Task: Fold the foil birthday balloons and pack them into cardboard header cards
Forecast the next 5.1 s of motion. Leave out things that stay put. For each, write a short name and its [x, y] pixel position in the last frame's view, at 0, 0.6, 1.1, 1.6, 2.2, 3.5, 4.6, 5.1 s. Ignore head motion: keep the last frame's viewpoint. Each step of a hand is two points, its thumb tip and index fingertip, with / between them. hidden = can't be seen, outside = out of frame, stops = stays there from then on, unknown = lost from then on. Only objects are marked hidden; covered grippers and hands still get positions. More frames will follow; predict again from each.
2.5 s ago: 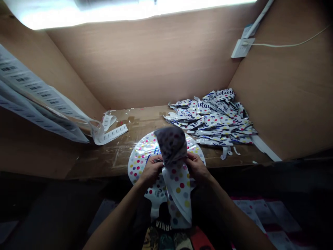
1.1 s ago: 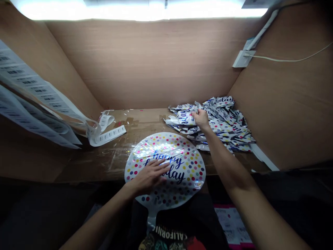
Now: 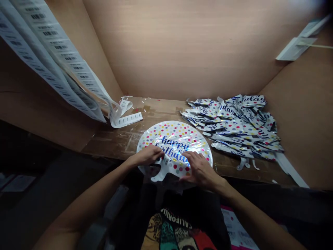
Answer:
polka-dot foil birthday balloon: [173, 149] [174, 142] [180, 147] [176, 145] [178, 137] [203, 155] [194, 156] [205, 158]
left hand: [165, 154]/[159, 160] [161, 147]/[157, 150] [147, 158]/[152, 155] [153, 136]/[150, 144] [155, 142]/[150, 133] [180, 145]/[177, 131] [163, 153]/[164, 156] [185, 152]/[183, 148]
right hand: [181, 170]/[181, 159] [202, 163]/[194, 160] [207, 166]/[208, 172] [196, 158]/[196, 157] unknown

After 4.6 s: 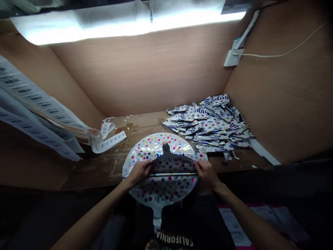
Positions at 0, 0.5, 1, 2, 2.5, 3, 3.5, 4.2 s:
polka-dot foil birthday balloon: [173, 165] [178, 164] [173, 147] [173, 157] [175, 177] [170, 136] hidden hidden
polka-dot foil birthday balloon: [151, 149] [151, 149] [151, 149] [151, 149] [151, 149] [151, 149] [161, 162] [160, 154]
left hand: [152, 168]/[153, 171] [171, 161]/[169, 158] [168, 147]/[166, 136] [173, 159]/[172, 157] [175, 162]/[169, 170] [150, 154]/[148, 162] [139, 170]/[136, 164] [130, 151]/[130, 155]
right hand: [194, 165]/[194, 169] [199, 163]/[202, 165] [174, 144]/[172, 145] [180, 154]/[176, 150] [179, 164]/[176, 163] [178, 124]/[180, 131] [185, 166]/[191, 163] [189, 151]/[187, 152]

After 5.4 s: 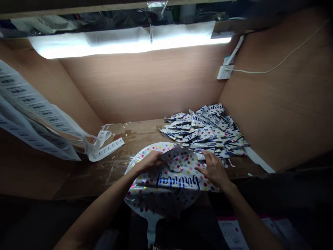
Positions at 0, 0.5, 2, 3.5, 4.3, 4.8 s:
polka-dot foil birthday balloon: [174, 172] [164, 183] [168, 181] hidden hidden hidden
polka-dot foil birthday balloon: [161, 201] [161, 201] [161, 201] [154, 165] [151, 159] [155, 148]
left hand: [162, 162]/[161, 162] [139, 189]/[141, 191] [166, 180]/[167, 181] [154, 172]/[155, 162] [139, 159]/[139, 160] [143, 155]/[140, 148]
right hand: [198, 163]/[201, 150] [187, 185]/[184, 186] [178, 165]/[173, 164] [168, 188]/[167, 177] [164, 169]/[168, 171] unknown

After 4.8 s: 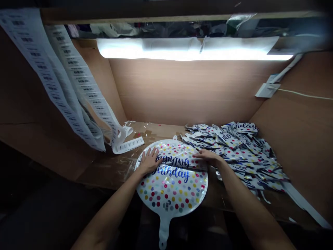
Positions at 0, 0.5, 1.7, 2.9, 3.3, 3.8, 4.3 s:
polka-dot foil birthday balloon: [174, 154] [186, 168] [182, 192] [198, 211] [191, 200] [196, 217] [252, 129]
left hand: [162, 158]/[159, 150] [158, 152]/[155, 148] [155, 193]/[158, 196] [184, 179]/[186, 183] [191, 195]/[190, 193] [195, 200]/[189, 208] [162, 208]/[169, 194]

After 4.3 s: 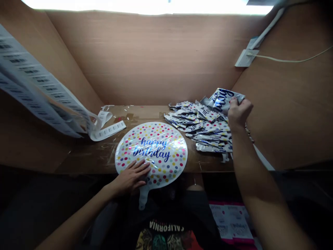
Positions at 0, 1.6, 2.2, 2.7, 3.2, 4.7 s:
polka-dot foil birthday balloon: [151, 152] [160, 139] [169, 147] [177, 162] [175, 153] [171, 165]
left hand: [146, 183]/[152, 170] [146, 140]/[144, 135] [141, 136]/[140, 132] [165, 154]/[160, 151] [155, 144]/[159, 144] [165, 157]/[165, 155]

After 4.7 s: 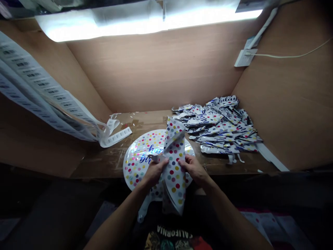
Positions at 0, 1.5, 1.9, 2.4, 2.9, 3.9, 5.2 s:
polka-dot foil birthday balloon: [174, 167] [191, 137] hidden hidden hidden hidden hidden
polka-dot foil birthday balloon: [148, 158] [148, 158] [148, 158] [148, 156] [152, 137] [174, 154] [166, 157]
left hand: [169, 160]/[169, 157] [156, 169]/[158, 170] [160, 168]/[162, 157] [156, 155]/[153, 160] [157, 180]/[155, 179] [149, 138]/[144, 138] [147, 163]/[148, 166]
right hand: [179, 162]/[176, 159] [199, 131]/[197, 133] [181, 139]/[181, 136] [171, 166]/[170, 162] [172, 134]/[173, 132] [211, 156]/[214, 160] [190, 161]/[192, 166]

